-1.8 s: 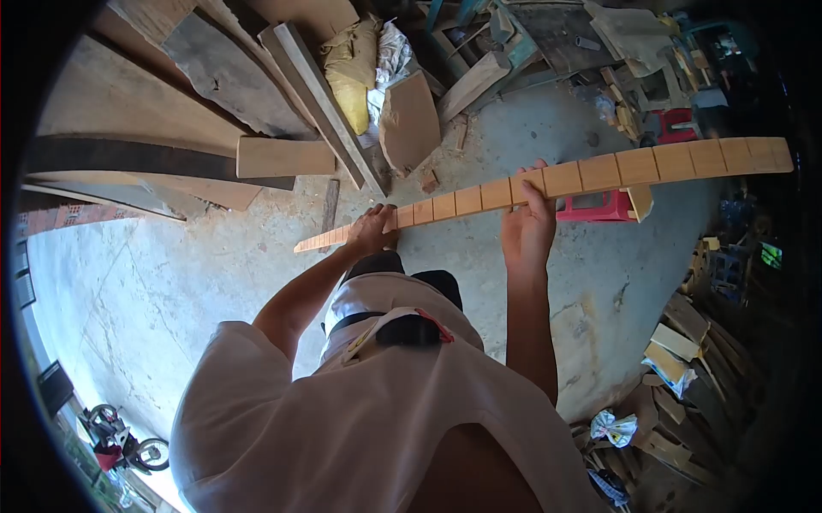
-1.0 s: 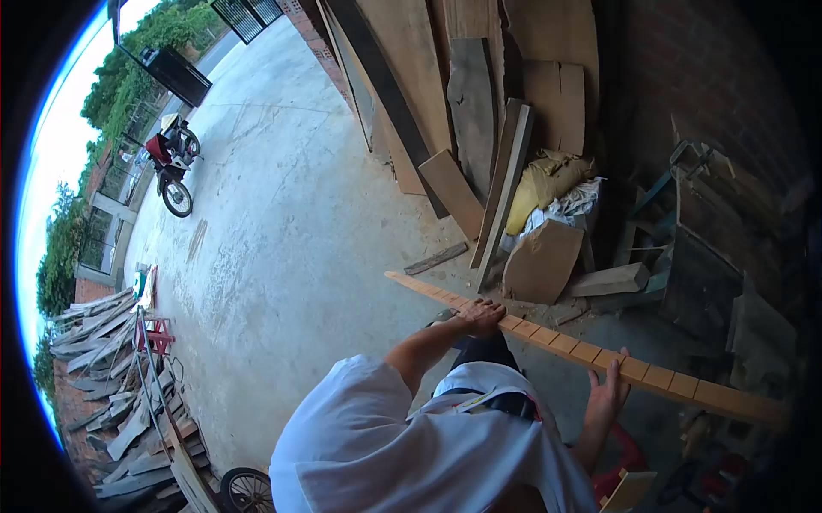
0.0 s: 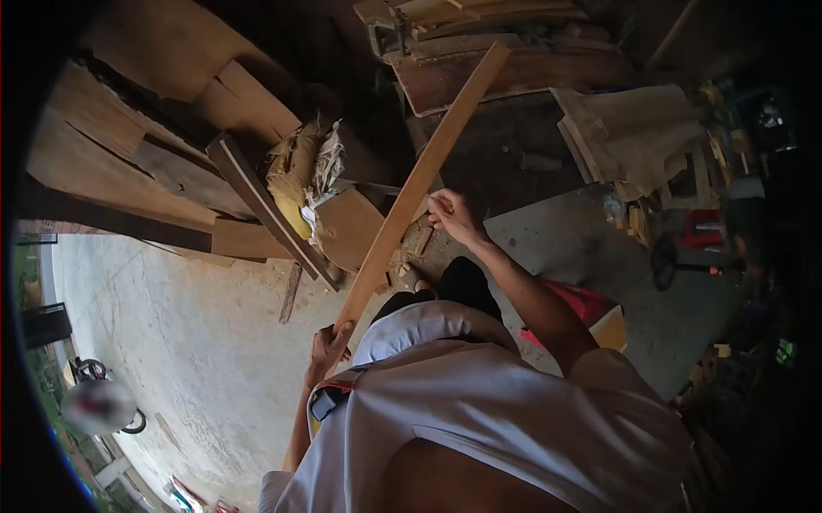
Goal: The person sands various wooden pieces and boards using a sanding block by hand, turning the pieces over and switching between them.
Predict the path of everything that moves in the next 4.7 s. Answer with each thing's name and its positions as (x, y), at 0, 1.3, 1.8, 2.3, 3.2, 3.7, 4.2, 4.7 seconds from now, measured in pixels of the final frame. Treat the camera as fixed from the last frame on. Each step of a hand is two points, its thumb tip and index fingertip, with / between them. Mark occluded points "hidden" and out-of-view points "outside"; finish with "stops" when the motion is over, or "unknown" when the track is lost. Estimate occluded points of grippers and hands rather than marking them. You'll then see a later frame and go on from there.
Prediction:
long notched wooden strip: (370, 276) (391, 248) (396, 241) (405, 245) (398, 217) (401, 231) (418, 218) (450, 150)
gray cylindrical sanding block: (541, 162) (510, 77) (493, 56) (484, 64) (474, 98) (447, 138) (420, 189) (453, 107)
left hand: (351, 325)/(348, 340) (359, 314)/(349, 345) (370, 302)/(356, 337) (379, 288)/(375, 331) (364, 262)/(358, 299) (383, 249)/(376, 285) (395, 244)/(394, 260) (451, 143)/(451, 166)
right hand: (433, 202)/(437, 200) (515, 82)/(520, 76) (499, 64)/(498, 54) (493, 70)/(488, 61) (483, 109)/(478, 98) (455, 151)/(454, 136) (437, 197)/(430, 177) (465, 118)/(469, 96)

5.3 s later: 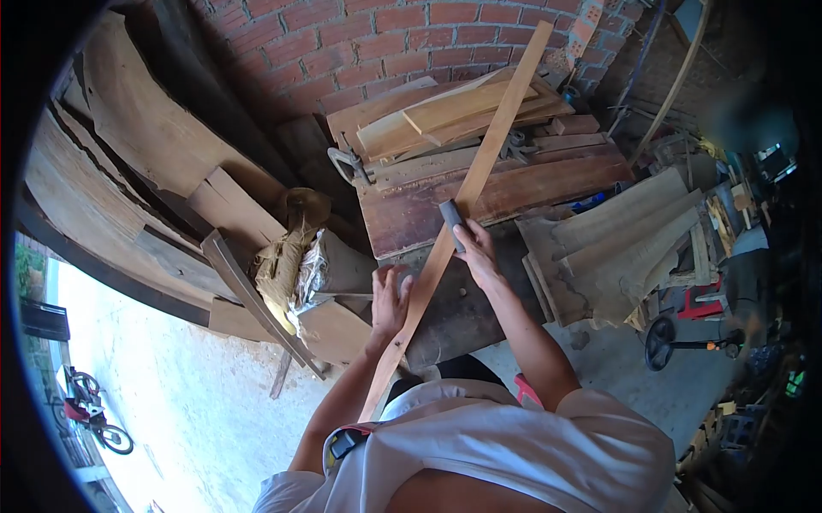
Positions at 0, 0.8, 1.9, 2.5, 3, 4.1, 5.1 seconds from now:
long notched wooden strip: (441, 254) (447, 242) (395, 308) (386, 327) (370, 349) (357, 350) (345, 377)
gray cylindrical sanding block: (453, 221) (413, 271) (434, 233) (327, 393) (292, 466) (310, 389) (341, 365)
left hand: (406, 281)/(399, 271) (372, 376)/(350, 366) (290, 445)/(300, 442) (277, 464)/(282, 450) (271, 474)/(281, 459) (251, 472)/(258, 464) (251, 485)/(258, 470)
right hand: (455, 226)/(454, 219) (427, 281)/(423, 267) (438, 241)/(435, 227) (346, 392)/(333, 383) (311, 466)/(298, 456) (331, 395)/(321, 385) (361, 377)/(352, 366)

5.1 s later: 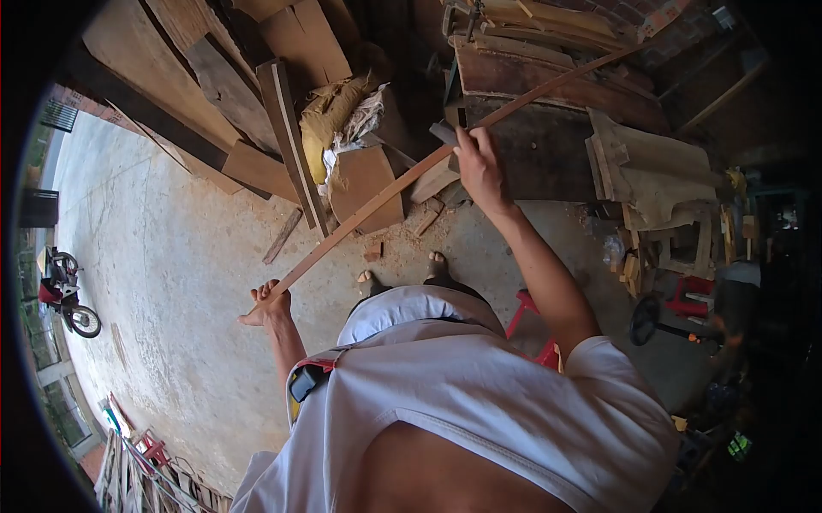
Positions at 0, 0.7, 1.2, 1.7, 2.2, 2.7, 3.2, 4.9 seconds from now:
long notched wooden strip: (434, 159) (477, 133) (469, 181) (401, 232) (354, 260) (359, 256) (360, 260) (376, 278)
gray cylindrical sanding block: (446, 133) (548, 109) (474, 178) (437, 222) (386, 220) (415, 195) (428, 184) (508, 131)
left hand: (237, 325)/(255, 299) (246, 327)/(256, 295) (232, 317)/(221, 327) (364, 278)/(371, 246) (336, 292)/(334, 268) (326, 304)/(325, 283) (293, 342)/(290, 324) (334, 340)/(322, 323)
right hand: (459, 153)/(460, 134) (552, 112)/(538, 107) (492, 171)/(479, 161) (447, 211)/(439, 208) (397, 234)/(396, 212) (431, 207)/(430, 189) (443, 191)/(444, 178) (510, 141)/(518, 130)

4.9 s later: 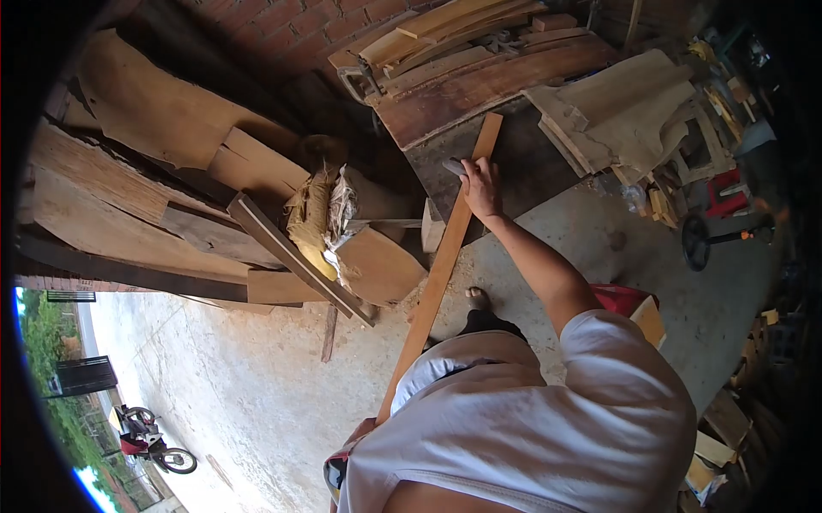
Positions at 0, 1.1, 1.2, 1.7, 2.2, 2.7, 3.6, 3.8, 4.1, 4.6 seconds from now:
long notched wooden strip: (411, 353) (390, 361) (390, 367) (385, 383) (378, 387) (374, 375) (379, 374) (379, 375) (380, 376) (185, 401)
gray cylindrical sanding block: (456, 168) (481, 143) (497, 122) (455, 170) (467, 186) (477, 193) (496, 153) (462, 196) (515, 137) (505, 174)
left hand: (394, 420)/(380, 409) (365, 433)/(354, 439) (365, 433)/(356, 439) (360, 432)/(358, 436) (366, 422)/(362, 406) (366, 407)/(361, 394) (358, 423)/(352, 426) (360, 426)/(353, 430) (357, 432)/(349, 436) (216, 410)/(226, 426)
right hand: (464, 176)/(464, 162) (487, 152)/(487, 143) (496, 131)/(497, 121) (461, 174)/(460, 161) (468, 196)/(472, 182) (481, 209)/(482, 194) (500, 164)/(499, 152) (482, 192)/(479, 179) (520, 146)/(523, 135) (482, 216)/(483, 193)

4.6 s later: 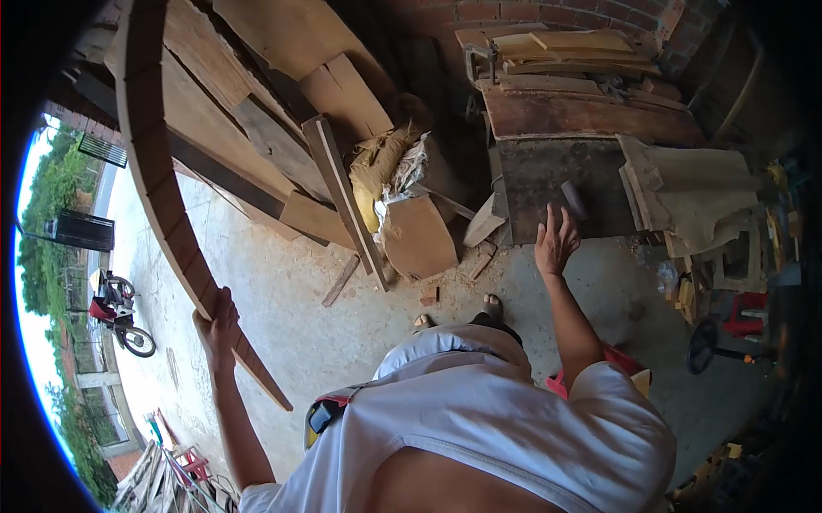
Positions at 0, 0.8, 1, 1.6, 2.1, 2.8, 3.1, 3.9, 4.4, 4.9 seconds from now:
long notched wooden strip: (193, 272) (173, 374) (209, 349) (126, 367) (127, 265) (155, 148) (147, 137) (254, 125) stops
left hand: (225, 290)/(226, 312) (156, 338)/(169, 337) (163, 352)/(175, 350) (155, 338)/(162, 335) (182, 247)/(184, 254) (211, 188)/(207, 186) (212, 176)/(193, 180) (279, 274)/(282, 270) (302, 252)/(304, 251) (404, 257)/(407, 252)
right hand: (545, 225)/(555, 204) (495, 270)/(496, 251) (433, 292)/(430, 266) (382, 298)/(378, 288) (372, 274)/(374, 269) (331, 264)/(337, 258) (340, 271)/(349, 267) (340, 288)/(347, 289) (415, 307)/(419, 304) (483, 397)/(484, 397)

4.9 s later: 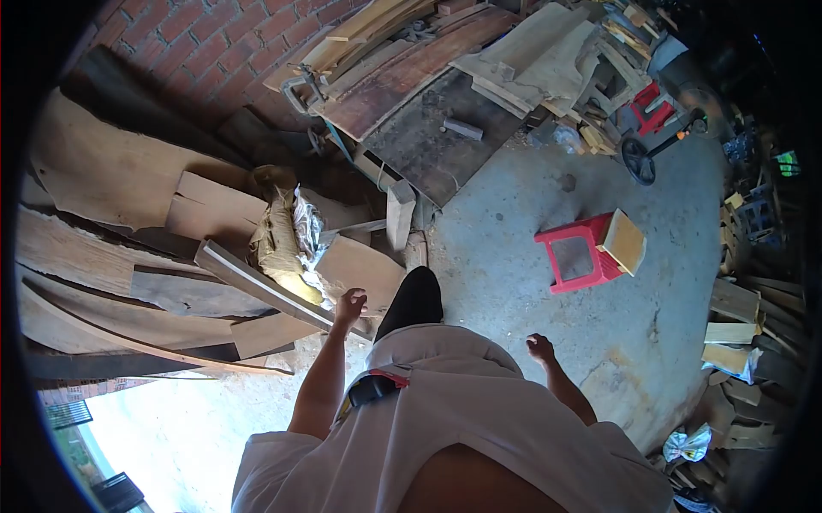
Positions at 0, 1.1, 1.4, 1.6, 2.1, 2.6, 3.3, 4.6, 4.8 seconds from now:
gray cylindrical sanding block: (464, 130) (456, 125) (461, 61) (496, 26) (513, 35) (509, 33) stops
left hand: (364, 296)/(363, 290) (395, 222)/(394, 223) (410, 281)/(408, 284) (419, 262)/(414, 265) (509, 54)/(505, 54) (548, 16)/(553, 17) (513, 10)/(517, 4) (476, 10)/(471, 10) (467, 15)/(469, 14)
right hand: (523, 342)/(523, 341) (468, 135)/(461, 112) (480, 66)/(466, 50) (511, 32)/(498, 17) (510, 35)/(503, 23) (508, 32)/(503, 22) (506, 31)/(503, 26) stops

